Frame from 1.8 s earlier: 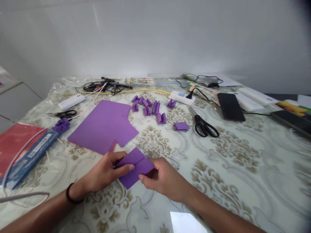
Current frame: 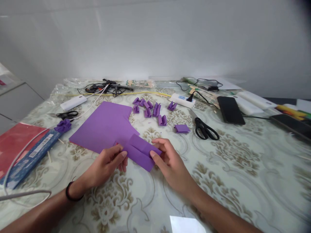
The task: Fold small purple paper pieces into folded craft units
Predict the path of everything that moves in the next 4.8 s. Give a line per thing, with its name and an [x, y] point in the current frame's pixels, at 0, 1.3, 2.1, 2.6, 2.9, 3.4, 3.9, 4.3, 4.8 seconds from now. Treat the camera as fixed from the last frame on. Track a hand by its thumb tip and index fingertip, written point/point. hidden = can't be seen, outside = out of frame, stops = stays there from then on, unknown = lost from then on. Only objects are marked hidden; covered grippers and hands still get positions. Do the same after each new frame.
small creased purple paper piece: [141, 153] [136, 172] [138, 171] [140, 173] [142, 169] [141, 167] [140, 164] [138, 165] [139, 170]
left hand: [128, 150]/[125, 165] [141, 172]/[134, 160] [127, 157]/[127, 146] [126, 154]/[130, 155] [124, 153]/[129, 156] [120, 148]/[127, 152] [127, 153]/[127, 148] [128, 154]/[128, 150] [131, 161]/[131, 154]
right hand: [151, 151]/[151, 145] [138, 172]/[137, 158] [143, 160]/[145, 166] [148, 159]/[145, 157] [153, 159]/[153, 158] [161, 155]/[155, 157] [149, 154]/[150, 154] [147, 156]/[145, 151] [144, 160]/[143, 153]

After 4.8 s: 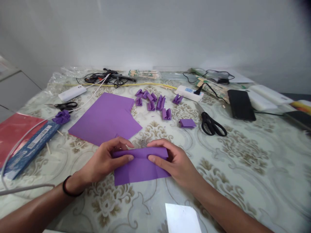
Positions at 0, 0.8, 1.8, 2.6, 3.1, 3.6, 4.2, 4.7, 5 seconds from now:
small creased purple paper piece: [141, 165] [138, 161] [141, 169] [141, 174] [138, 165] [139, 166] [139, 167] [140, 167] [140, 164]
left hand: [132, 155]/[133, 148] [131, 150]/[132, 146] [134, 158]/[136, 154] [136, 161]/[137, 157] [132, 155]/[133, 151] [133, 156]/[136, 151] [133, 156]/[138, 152] [132, 154]/[138, 149] [131, 152]/[134, 146]
right hand: [147, 155]/[146, 148] [150, 150]/[147, 145] [153, 162]/[146, 148] [157, 162]/[142, 157] [152, 158]/[146, 139] [147, 156]/[144, 152] [147, 157]/[144, 153] [148, 156]/[144, 152] [148, 155]/[145, 149]

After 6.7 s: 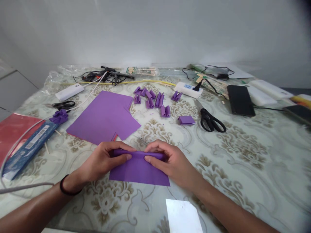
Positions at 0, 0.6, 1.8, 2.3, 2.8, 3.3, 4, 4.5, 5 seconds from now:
small creased purple paper piece: [139, 168] [140, 166] [140, 166] [141, 166] [141, 166] [142, 167] [139, 174] [137, 178] [135, 173]
left hand: [132, 156]/[136, 152] [132, 153]/[136, 151] [132, 154]/[135, 151] [130, 152]/[136, 151] [127, 151]/[135, 150] [129, 154]/[136, 151] [136, 163]/[138, 160] [136, 167]/[128, 174] [134, 163]/[124, 170]
right hand: [145, 157]/[144, 154] [145, 155]/[145, 153] [146, 155]/[145, 152] [146, 155]/[145, 153] [147, 155]/[146, 153] [147, 155]/[146, 153] [143, 161]/[141, 160] [143, 162]/[139, 163] [144, 156]/[141, 157]

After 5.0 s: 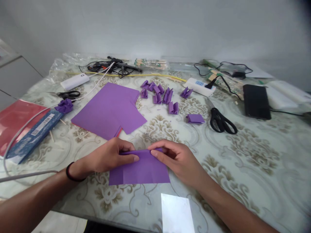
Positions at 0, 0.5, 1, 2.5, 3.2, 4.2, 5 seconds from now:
small creased purple paper piece: [139, 167] [140, 172] [140, 179] [136, 174] [140, 157] [139, 155] [135, 162]
left hand: [139, 157]/[128, 163] [140, 163]/[130, 168] [139, 169]/[127, 174] [135, 165]/[128, 169] [142, 150]/[142, 146] [142, 162]/[134, 167] [140, 164]/[131, 169]
right hand: [150, 151]/[146, 152] [146, 158]/[142, 157] [142, 166]/[142, 171] [147, 164]/[152, 171] [144, 160]/[151, 165] [143, 157]/[154, 169] [146, 150]/[156, 163]

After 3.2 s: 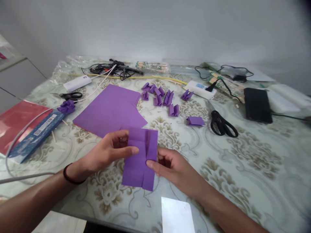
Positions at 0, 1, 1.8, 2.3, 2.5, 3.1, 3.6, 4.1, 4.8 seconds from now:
small creased purple paper piece: [140, 159] [139, 157] [135, 163] [136, 162] [137, 161] [138, 160] [136, 158] [142, 148] [142, 150]
left hand: [142, 152]/[142, 148] [142, 164]/[134, 169] [140, 166]/[131, 170] [140, 167]/[129, 169] [140, 166]/[133, 168] [144, 162]/[135, 169] [142, 159]/[136, 164] [142, 164]/[138, 163] [140, 165]/[136, 163]
right hand: [144, 161]/[151, 166] [143, 158]/[154, 171] [146, 152]/[156, 165] [146, 153]/[159, 167] [147, 151]/[158, 163] [143, 160]/[153, 169] [139, 168]/[148, 172] [147, 153]/[155, 162] [144, 158]/[154, 163]

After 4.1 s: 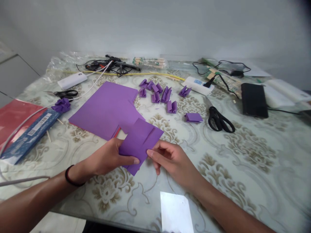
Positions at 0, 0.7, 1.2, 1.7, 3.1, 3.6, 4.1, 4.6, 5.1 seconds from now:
small creased purple paper piece: [139, 146] [140, 148] [135, 159] [133, 163] [145, 170] [144, 170] [141, 173] [133, 169] [133, 163]
left hand: [140, 162]/[136, 161] [138, 163]/[134, 161] [139, 161]/[123, 165] [139, 165]/[125, 168] [136, 157]/[136, 149] [137, 159]/[141, 156] [139, 155]/[139, 163] [134, 152]/[132, 159] [133, 148]/[129, 155]
right hand: [145, 151]/[153, 159] [142, 155]/[152, 161] [138, 164]/[147, 166] [144, 154]/[153, 160] [148, 153]/[152, 161] [144, 156]/[142, 158] [142, 157]/[144, 163] [148, 158]/[150, 161] [154, 144]/[153, 144]

